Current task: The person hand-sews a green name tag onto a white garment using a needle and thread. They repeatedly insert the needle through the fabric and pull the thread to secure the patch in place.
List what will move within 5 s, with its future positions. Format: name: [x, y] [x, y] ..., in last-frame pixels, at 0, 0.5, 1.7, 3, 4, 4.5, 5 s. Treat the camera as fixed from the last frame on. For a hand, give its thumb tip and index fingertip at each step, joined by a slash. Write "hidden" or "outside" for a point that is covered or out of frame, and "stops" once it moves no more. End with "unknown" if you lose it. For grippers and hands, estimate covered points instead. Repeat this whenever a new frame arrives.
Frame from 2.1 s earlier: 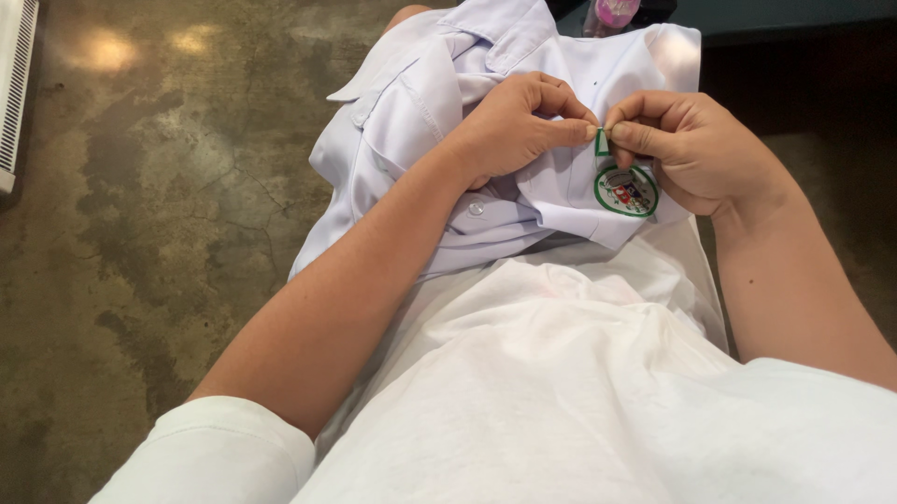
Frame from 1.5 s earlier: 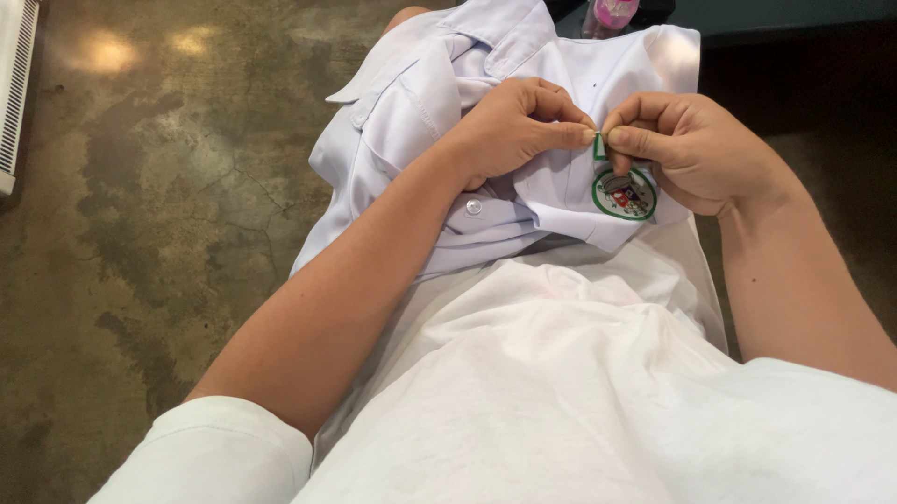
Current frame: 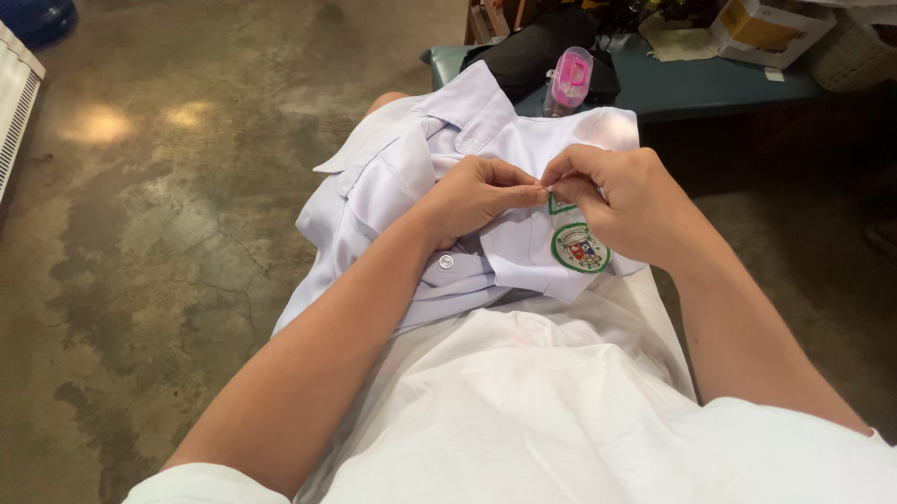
green-bordered name tag: [561, 204] [554, 209] [579, 192] [571, 200] [569, 199] stops
sewing needle with green thread: [548, 188] [539, 197] [458, 194] [388, 211] [539, 186] [583, 178] [582, 175]
left hand: [541, 197]/[543, 197] [537, 203]/[536, 203] [526, 167]/[527, 166] [525, 195]/[525, 200] [538, 205]/[533, 203] [534, 207]/[530, 197] [505, 179]/[519, 191]
right hand: [562, 189]/[552, 181] [548, 197]/[540, 190] [449, 205]/[438, 197] [398, 214]/[372, 221] [520, 176]/[506, 173] [590, 179]/[580, 179] [584, 177]/[577, 177]

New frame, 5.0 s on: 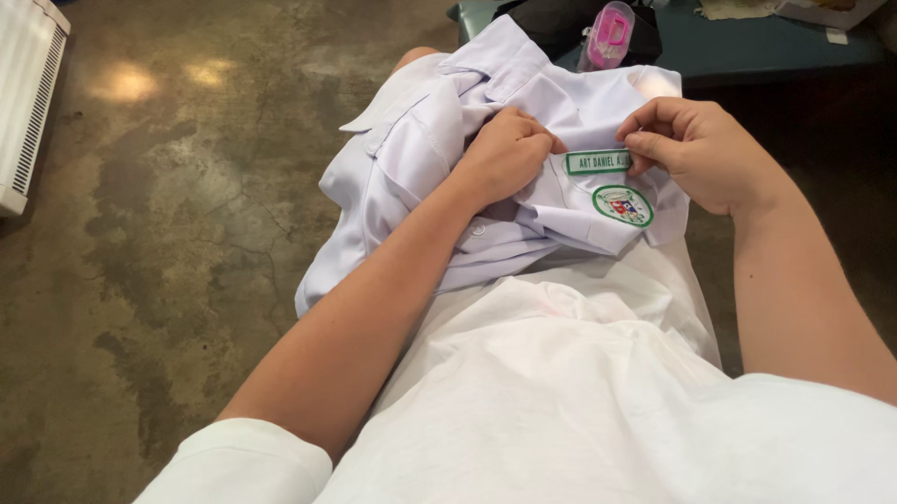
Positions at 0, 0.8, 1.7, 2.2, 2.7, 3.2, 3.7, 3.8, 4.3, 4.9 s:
sewing needle with green thread: [624, 140] [617, 144] [681, 89] [844, 1] [744, 53] [635, 110] [515, 172] [512, 170] [638, 127] [621, 143]
left hand: [540, 144]/[554, 158] [575, 162]/[560, 161] [565, 142]/[558, 165] [560, 162]/[554, 175] [564, 175]/[561, 170] [570, 162]/[560, 168] [564, 168]/[543, 177] [569, 163]/[557, 166] [577, 165]/[566, 160] [578, 158]/[562, 161]
right hand: [626, 142]/[619, 142] [622, 145]/[615, 145] [691, 94]/[690, 88] [844, 16]/[842, 40] [879, 18]/[864, 31] [718, 108]/[702, 105] [538, 192]/[522, 188] [536, 188]/[521, 189] [642, 126]/[633, 128] [627, 142]/[616, 143]

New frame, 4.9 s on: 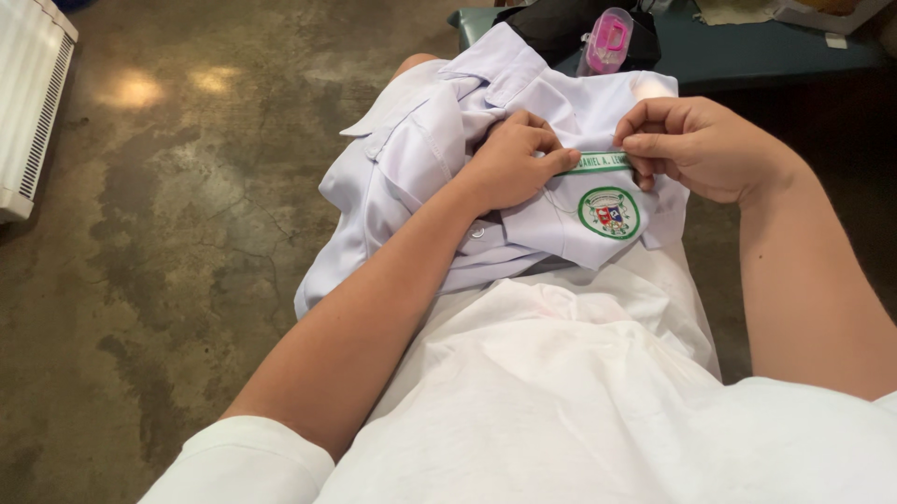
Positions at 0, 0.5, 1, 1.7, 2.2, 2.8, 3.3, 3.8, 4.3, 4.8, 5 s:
white uniform shirt: [486, 168] [495, 170] [503, 171] [504, 169] [504, 168] [505, 168] [497, 168] [503, 162] [499, 160] [509, 147] [509, 147]
green-bordered name tag: [598, 162] [605, 161] [604, 168] [594, 169] [595, 168] [596, 169] [599, 158] [558, 115] [525, 119] [550, 114] [550, 117]
sewing needle with green thread: [621, 144] [666, 92] [720, 62] [625, 144] [625, 150] [597, 128] [584, 124] [564, 75] [519, 107] [453, 153] [441, 160]
left hand: [578, 159]/[562, 162] [592, 137]/[601, 127] [611, 165]/[614, 156] [549, 150]/[569, 162] [561, 158]/[571, 153] [511, 169]/[470, 187] [553, 159]/[512, 159] [493, 83]/[499, 104] [489, 101]/[479, 72] [512, 92]/[482, 109] [514, 95]/[478, 114]
right hand: [627, 143]/[615, 145] [675, 93]/[666, 92] [725, 70]/[717, 73] [631, 141]/[621, 146] [631, 149]/[620, 156] [605, 127]/[592, 132] [593, 125]/[579, 125] [575, 73]/[568, 67] [551, 54]/[549, 49] [474, 159]/[458, 164] [465, 161]/[447, 164]

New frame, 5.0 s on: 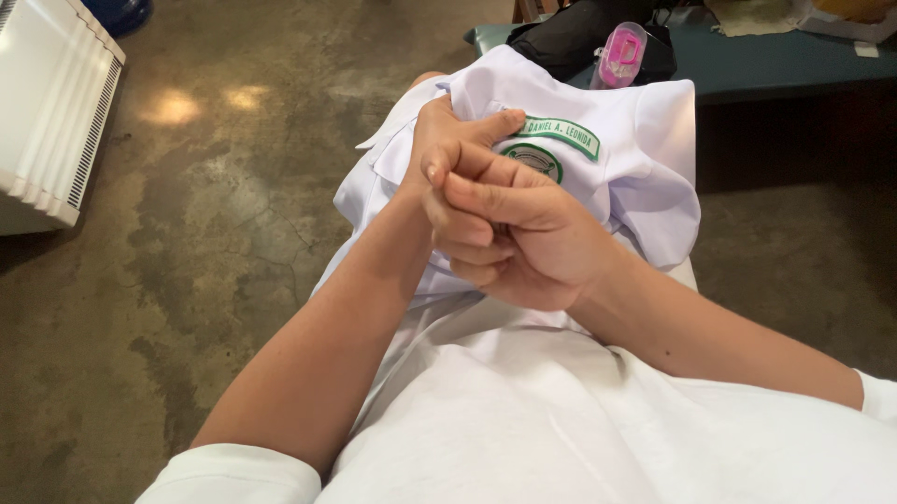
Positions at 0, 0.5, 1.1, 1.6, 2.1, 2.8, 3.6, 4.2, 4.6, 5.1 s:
white uniform shirt: [516, 161] [499, 176] [499, 178] [536, 174] [551, 197] [538, 189] [534, 187] [538, 193] stops
green-bordered name tag: [556, 130] [551, 128] [541, 127] [620, 131] [653, 180] [644, 168] [639, 173] [643, 179] stops
sewing needle with green thread: [442, 175] [601, 36] [535, 120] [636, 120] [659, 157] [636, 148] [630, 155] [627, 165] [620, 173] [621, 173]
left hand: [520, 111]/[485, 129] [491, 122]/[494, 109] [520, 120]/[513, 117] [587, 104]/[572, 86] [624, 124]/[627, 119] [588, 138]/[567, 93] [574, 150]/[602, 64] [549, 132]/[617, 139] [588, 157]/[597, 153] [567, 212]/[587, 171]
right hand: [465, 176]/[447, 179] [620, 28]/[611, 30] [549, 122]/[537, 116] [655, 117]/[638, 116] [681, 150]/[655, 152] [650, 145]/[635, 143] [646, 151]/[631, 149] [637, 164]/[625, 166] [629, 170]/[616, 175] [630, 172]/[618, 174]

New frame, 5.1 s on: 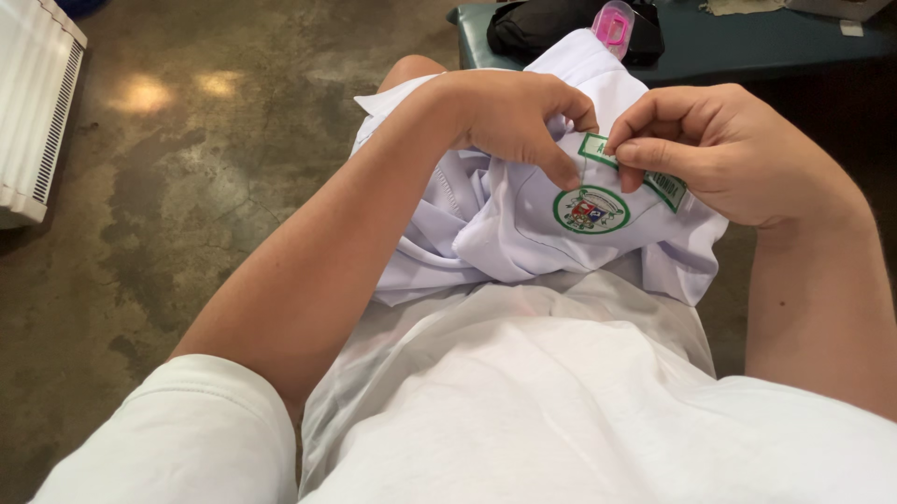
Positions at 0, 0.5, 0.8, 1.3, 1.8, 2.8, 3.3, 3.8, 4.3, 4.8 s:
sewing needle with green thread: [614, 154] [613, 149] [619, 155] [613, 157] [611, 156] [613, 149] [620, 143] [616, 144] [620, 132] [618, 133]
left hand: [559, 194]/[579, 154] [551, 170]/[597, 144] [592, 181]/[604, 162] [568, 179]/[609, 149] [567, 187]/[591, 165] [567, 184]/[594, 165] [588, 125]/[597, 140] [594, 145]/[596, 147] [588, 148]/[599, 123] [587, 117]/[599, 100]
right hand: [622, 153]/[611, 156] [623, 151]/[610, 152] [632, 153]/[619, 155] [625, 154]/[611, 159] [625, 156]/[610, 159] [621, 149]/[609, 151] [629, 142]/[615, 146] [627, 143]/[613, 147] [629, 133]/[616, 133] [629, 131]/[616, 131]

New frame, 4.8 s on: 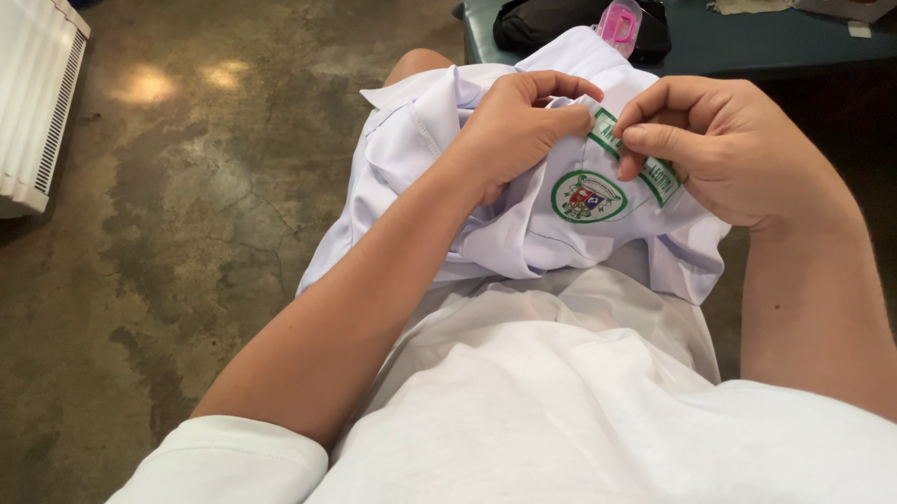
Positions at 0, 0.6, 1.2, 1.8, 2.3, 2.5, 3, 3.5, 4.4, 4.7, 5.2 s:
green-bordered name tag: [635, 153] [638, 156] [639, 157] [640, 157] [639, 157] [640, 159] [640, 160] [636, 168] [617, 153] stops
sewing needle with green thread: [619, 136] [627, 115] [624, 115] [623, 115] [623, 118] [623, 120] [617, 124] [614, 129] [606, 134] stops
left hand: [588, 119]/[601, 102] [591, 123]/[594, 114] [596, 127]/[598, 117] [594, 127]/[597, 119] [598, 130]/[596, 118] [591, 132]/[591, 118] [600, 131]/[595, 114] [602, 138]/[594, 114] [587, 146]/[590, 131] [591, 152]/[577, 147] [601, 153]/[600, 154]
right hand: [631, 134]/[617, 133] [648, 120]/[639, 112] [648, 127]/[637, 110] [647, 125]/[638, 111] [644, 128]/[636, 114] [643, 127]/[636, 113] [637, 131]/[631, 113] [631, 121]/[621, 112] [626, 124]/[615, 119] stops

